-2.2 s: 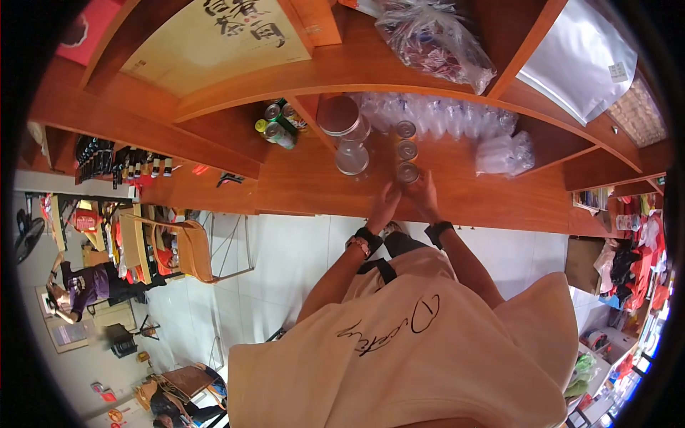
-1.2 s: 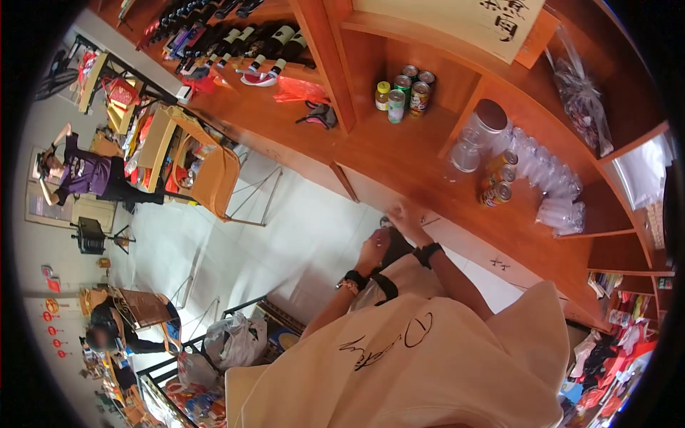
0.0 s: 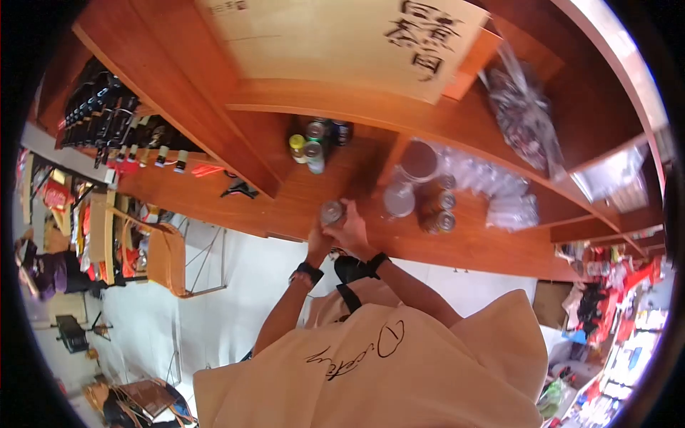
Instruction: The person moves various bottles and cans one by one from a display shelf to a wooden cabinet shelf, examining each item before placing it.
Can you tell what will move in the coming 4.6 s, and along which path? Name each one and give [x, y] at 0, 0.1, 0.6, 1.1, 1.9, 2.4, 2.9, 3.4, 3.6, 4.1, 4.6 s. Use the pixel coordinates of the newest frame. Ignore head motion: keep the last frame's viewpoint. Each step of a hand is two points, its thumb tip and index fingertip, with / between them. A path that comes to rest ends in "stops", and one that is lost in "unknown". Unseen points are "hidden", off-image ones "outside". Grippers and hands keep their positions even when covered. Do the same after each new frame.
gold and brown drink can: [333, 214] [343, 246] [421, 286] [471, 226] [460, 192] stops
pale green and white can: [315, 157] [315, 157] [315, 157] [315, 157] [315, 157] [315, 157] [315, 157] [315, 157] [315, 157] [317, 180] [322, 281]
left hand: [343, 226]/[333, 212] [352, 253]/[339, 236] [422, 291]/[419, 273] [447, 238]/[449, 234] [458, 227]/[453, 216] [369, 322]/[369, 320] [317, 323]/[319, 320] [303, 231]/[306, 224] [310, 199]/[310, 189] [313, 190]/[310, 180] [316, 297]/[312, 281]
right hand: [327, 225]/[344, 202] [338, 259]/[352, 234] [414, 300]/[426, 273] [463, 233]/[466, 216] [454, 205]/[458, 186] [438, 259]/[441, 246] [352, 279]/[355, 262] [317, 210]/[324, 194] [312, 181]/[323, 165] [312, 186]/[326, 170] [329, 293]/[325, 270]

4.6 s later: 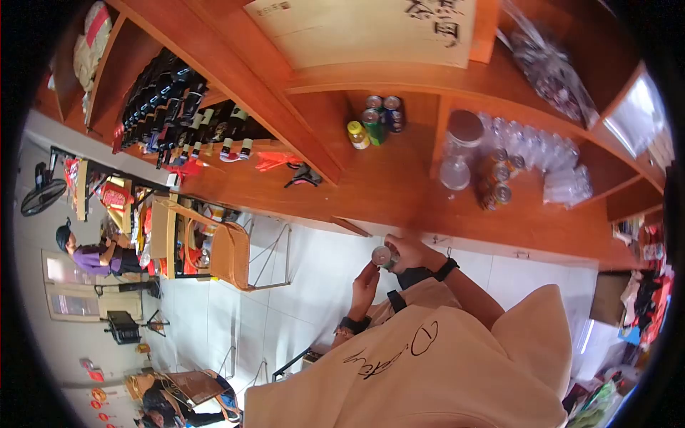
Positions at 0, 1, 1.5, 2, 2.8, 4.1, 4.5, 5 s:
pale green and white can: [384, 257] [510, 239] [515, 189] [513, 183] stops
bright green drink can: [374, 126] [374, 126] [374, 126] [374, 126] [374, 126] [374, 126] [373, 123] [382, 164]
left hand: [377, 275]/[374, 259] [498, 249]/[497, 247] [513, 219]/[506, 201] [526, 217]/[518, 195] [405, 316]/[404, 314] [380, 155]/[368, 137] [373, 131]/[361, 119] [383, 179]/[375, 157]
right hand: [391, 269]/[387, 246] [508, 251]/[512, 224] [509, 199]/[518, 178] [506, 193]/[516, 177] [465, 249]/[467, 229] [375, 170]/[382, 147] [377, 133]/[387, 116] [382, 175]/[391, 152]

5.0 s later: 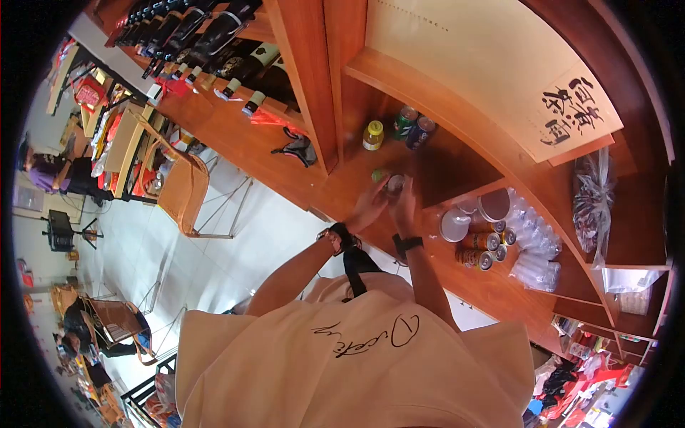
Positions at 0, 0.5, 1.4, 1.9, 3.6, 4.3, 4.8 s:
bright green drink can: [392, 184] [396, 275] [477, 294] [494, 275] [489, 268] stops
dark green soda can: [405, 122] [405, 122] [405, 122] [405, 122] [405, 122] [404, 119] [392, 170]
left hand: [385, 199]/[387, 173] [383, 284]/[387, 262] [469, 314]/[472, 290] [487, 299]/[489, 275] [377, 269]/[379, 257] [387, 172]/[389, 162] [366, 213]/[371, 204]
right hand: [384, 192]/[404, 173] [387, 283]/[403, 266] [471, 299]/[486, 287] [487, 282]/[502, 269] [378, 251]/[383, 240] [390, 121]/[405, 109] [382, 176]/[400, 167]

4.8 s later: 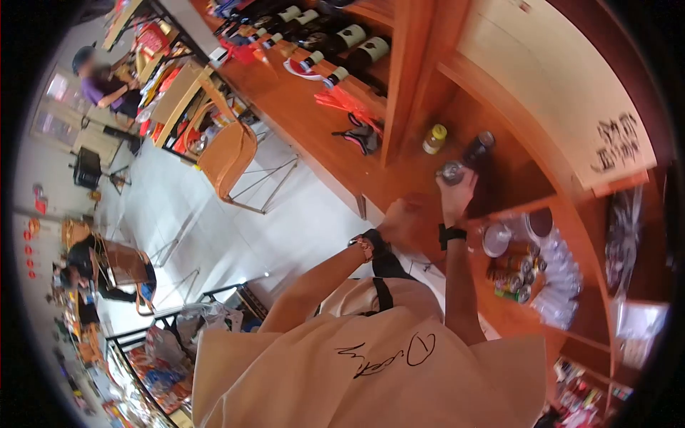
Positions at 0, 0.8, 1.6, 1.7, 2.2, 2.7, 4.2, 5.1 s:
dark green soda can: [451, 173] [433, 317] [499, 302] stops
blue cola can: [478, 148] [478, 148] [478, 148] [478, 148] [478, 148] [478, 148] [473, 153] [444, 323]
left hand: [417, 210]/[424, 202] [427, 325]/[432, 308] [491, 306]/[490, 298] [494, 306]/[490, 297] [484, 300]/[480, 289] [425, 301]/[422, 282] [451, 169]/[451, 157] [431, 323]/[438, 304]
right hand: [441, 176]/[460, 172] [425, 333]/[453, 317] [489, 308]/[510, 299] [489, 306]/[509, 296] [487, 305]/[503, 296] [423, 300]/[420, 297] [462, 148]/[474, 152] [430, 327]/[451, 314]

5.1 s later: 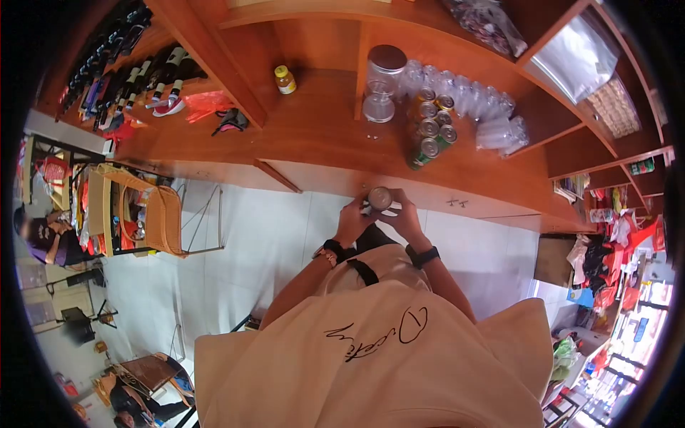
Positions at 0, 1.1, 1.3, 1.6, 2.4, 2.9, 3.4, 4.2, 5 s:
blue cola can: [379, 200] [447, 154] [448, 154] [442, 157] stops
small yellow-capped bottle: [285, 80] [285, 80] [285, 80] [285, 80] [285, 80] [285, 80] [283, 76] [296, 193] [350, 211]
left hand: [377, 214]/[370, 193] [435, 177]/[433, 174] [434, 181]/[434, 176] [417, 202]/[417, 201] [302, 234]/[303, 231] [290, 142]/[285, 135] [279, 118]/[272, 113] [307, 207]/[289, 194] [362, 224]/[342, 208]
right hand: [375, 215]/[385, 191] [441, 167]/[450, 155] [440, 167]/[449, 156] [429, 180]/[437, 169] [327, 207]/[329, 195] [288, 114]/[297, 101] [267, 87]/[280, 70] [290, 207]/[288, 184] [348, 225]/[348, 202]

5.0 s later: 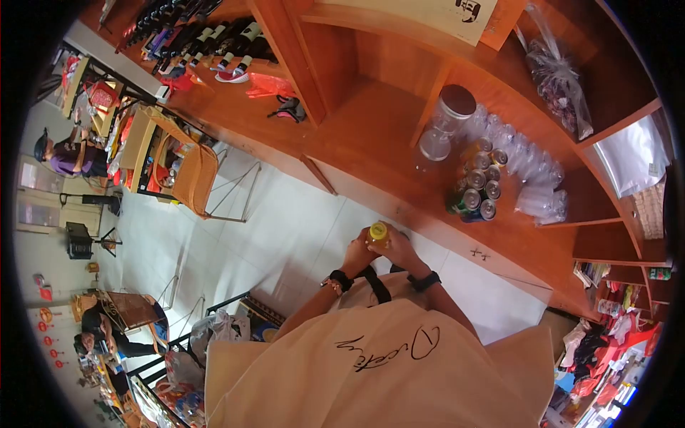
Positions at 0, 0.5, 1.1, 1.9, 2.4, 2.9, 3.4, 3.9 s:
small yellow-capped bottle: [378, 234] [413, 190] [418, 185] [424, 166] [424, 166] hidden hidden hidden
left hand: [385, 251]/[371, 229] [424, 195]/[408, 179] [416, 199]/[398, 181] [340, 351]/[339, 349] [344, 364]/[345, 361] [294, 353]/[296, 352] [251, 366]/[252, 364] [211, 400]/[216, 407]
right hand: [372, 248]/[379, 226] [413, 217]/[414, 210] [413, 222]/[419, 198] [339, 282]/[342, 264] [304, 294]/[305, 278] [259, 279]/[262, 267] [237, 324]/[236, 314] [215, 377]/[215, 371]

